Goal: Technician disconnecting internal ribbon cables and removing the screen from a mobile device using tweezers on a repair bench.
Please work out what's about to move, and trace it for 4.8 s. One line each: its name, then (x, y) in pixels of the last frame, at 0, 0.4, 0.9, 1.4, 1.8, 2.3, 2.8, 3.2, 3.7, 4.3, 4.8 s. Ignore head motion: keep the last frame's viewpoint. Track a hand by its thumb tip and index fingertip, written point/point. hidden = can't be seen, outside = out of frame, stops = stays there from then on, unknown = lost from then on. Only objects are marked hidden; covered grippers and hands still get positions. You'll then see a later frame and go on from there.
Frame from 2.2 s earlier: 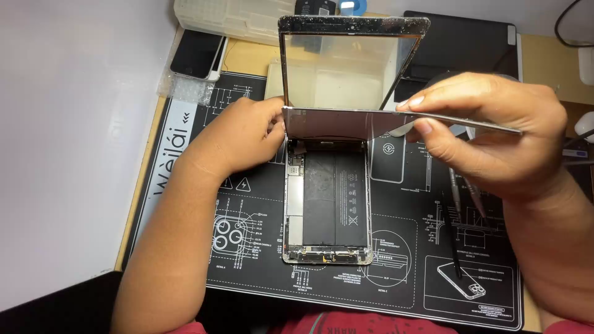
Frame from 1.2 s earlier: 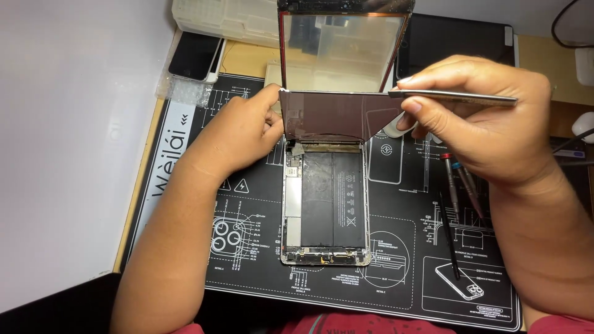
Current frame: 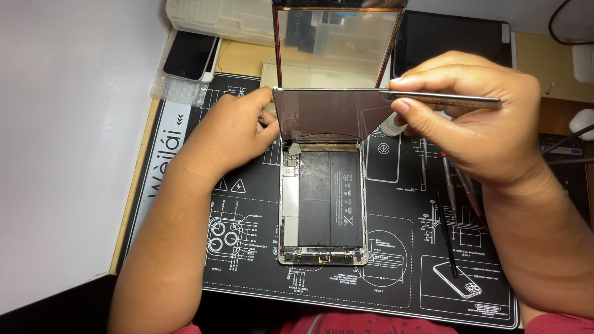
black LCD panel: (329, 113) (328, 114) (334, 114) (341, 114) (342, 116) (338, 115) (335, 115) (335, 116) (336, 114) (333, 117) (332, 116)
metal pry tool: (442, 97) (444, 98) (456, 102) (467, 101) (470, 104) (466, 105) (459, 111) (456, 112) (454, 113) (446, 118) (444, 116)
left hand: (263, 123)/(260, 129) (268, 122)/(271, 110) (271, 137)/(276, 133) (283, 134)/(279, 135) (283, 133)/(279, 137) (295, 145)/(282, 132) (294, 135)/(278, 125) (280, 133)/(274, 143) (288, 145)/(274, 154) (320, 207)/(301, 207) (325, 227)/(315, 227)
right hand: (391, 100)/(397, 86) (392, 102)/(397, 86) (400, 101)/(410, 91) (410, 100)/(420, 90) (411, 100)/(420, 93) (407, 101)/(416, 95) (401, 106)/(409, 100) (399, 109)/(408, 103) (398, 109)/(408, 102) (390, 111)/(396, 102) (389, 109)/(395, 98)

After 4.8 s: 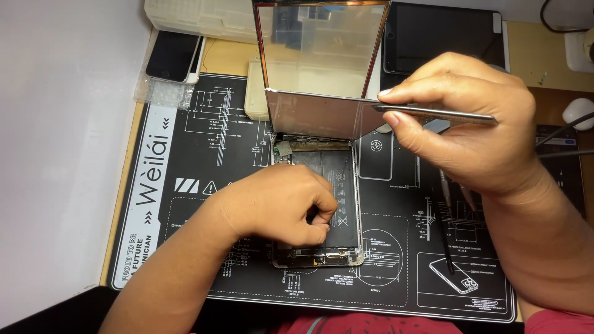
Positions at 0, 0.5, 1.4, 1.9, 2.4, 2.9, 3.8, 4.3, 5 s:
black LCD panel: (320, 116) (319, 116) (307, 167) (257, 202) (246, 171) (246, 175) (185, 127) (178, 139) (186, 123)
metal pry tool: (436, 113) (434, 114) (490, 225) hidden hidden hidden (324, 306) (327, 304) (327, 296)
left hand: (318, 229)/(308, 230) (309, 227)/(298, 229) (232, 151)/(249, 164) (214, 143)/(216, 176) (197, 121)/(202, 143) (200, 122)/(201, 146) (132, 86)/(149, 104) (133, 98)/(145, 117) (143, 82)/(126, 115)
right hand: (379, 107)/(385, 96) (381, 108)/(386, 96) (391, 185)/(398, 169) (320, 283)/(299, 270) (285, 258)/(278, 254) (282, 269)/(272, 267) (286, 270)/(281, 262) (287, 266)/(284, 259) (289, 262)/(284, 253)

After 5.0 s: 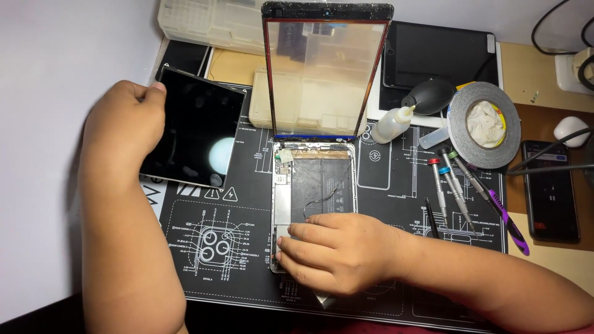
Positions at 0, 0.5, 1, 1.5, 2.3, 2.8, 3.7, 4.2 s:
metal pry tool: (324, 299) (320, 284) (400, 238) (409, 247) hidden hidden hidden hidden
left hand: (154, 88)/(137, 118) (169, 86)/(161, 104) (172, 89)/(151, 100) (268, 170)/(267, 168) (279, 151)/(276, 156) (279, 149)/(275, 160) (290, 153)/(278, 160) (286, 147)/(276, 152)
right hand: (288, 264)/(283, 256) (291, 248)/(290, 240) (391, 210)/(383, 208) (414, 211)/(408, 223) (309, 194)/(296, 167) (307, 197)/(290, 165) (310, 197)/(298, 162) (309, 217)/(294, 170)

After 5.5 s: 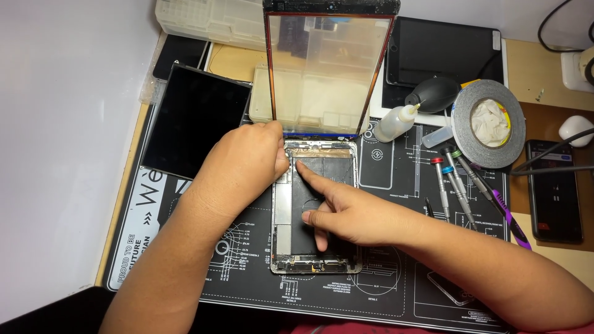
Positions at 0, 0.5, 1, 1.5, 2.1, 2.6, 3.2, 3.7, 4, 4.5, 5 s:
small gray tape patch: hidden hidden (318, 189) (316, 197) (318, 198) (317, 199) (316, 200) (329, 198) stops
left hand: (284, 141)/(272, 146) (291, 156)/(281, 158) (310, 193)/(308, 183) (310, 204)/(308, 183) (299, 199)/(311, 202) (307, 205)/(312, 196) (313, 189)/(310, 188) (325, 195)/(320, 192) (323, 187)/(320, 183) (323, 189)/(314, 187) (323, 186)/(314, 184)
right hand: (308, 220)/(297, 166) (317, 221)/(301, 171) (345, 219)/(357, 206) (346, 221)/(325, 185) (347, 231)/(330, 201) (347, 213)/(349, 200) (350, 201)/(342, 189) (349, 200)/(348, 207) (354, 205)/(351, 211) (362, 225)/(333, 192) (358, 236)/(328, 202)

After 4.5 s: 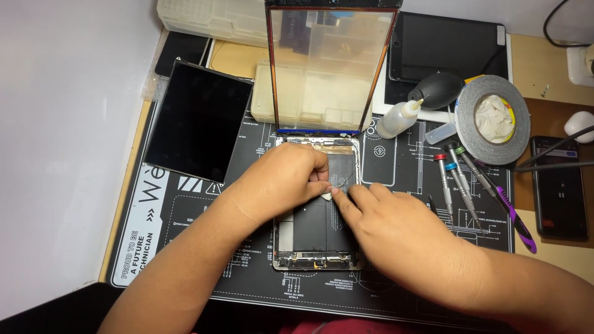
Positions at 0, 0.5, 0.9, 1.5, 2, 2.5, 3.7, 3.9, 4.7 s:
left hand: (325, 187)/(316, 184) (325, 183)/(316, 182) (323, 181)/(308, 172) (255, 149)/(265, 154) (266, 158)/(275, 163) (267, 160)/(273, 160) (265, 147)/(271, 152) (265, 148)/(270, 155) (267, 151)/(271, 165)
right hand: (364, 222)/(335, 189) (360, 233)/(330, 199) (359, 228)/(331, 195) (359, 228)/(375, 223) (318, 214)/(295, 195) (320, 190)/(304, 166) (323, 182)/(305, 168) (323, 183)/(305, 167) (320, 184)/(299, 163)

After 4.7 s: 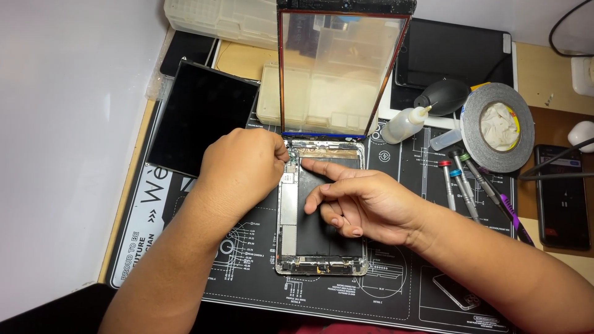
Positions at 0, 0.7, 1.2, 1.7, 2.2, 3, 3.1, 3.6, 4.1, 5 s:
right hand: (324, 189)/(302, 167) (316, 207)/(294, 170) (309, 215)/(294, 166) (316, 201)/(296, 167) (321, 192)/(296, 168) (313, 208)/(294, 174) (308, 214)/(292, 175) (296, 227)/(289, 174) (310, 210)/(293, 173) (319, 197)/(293, 174)

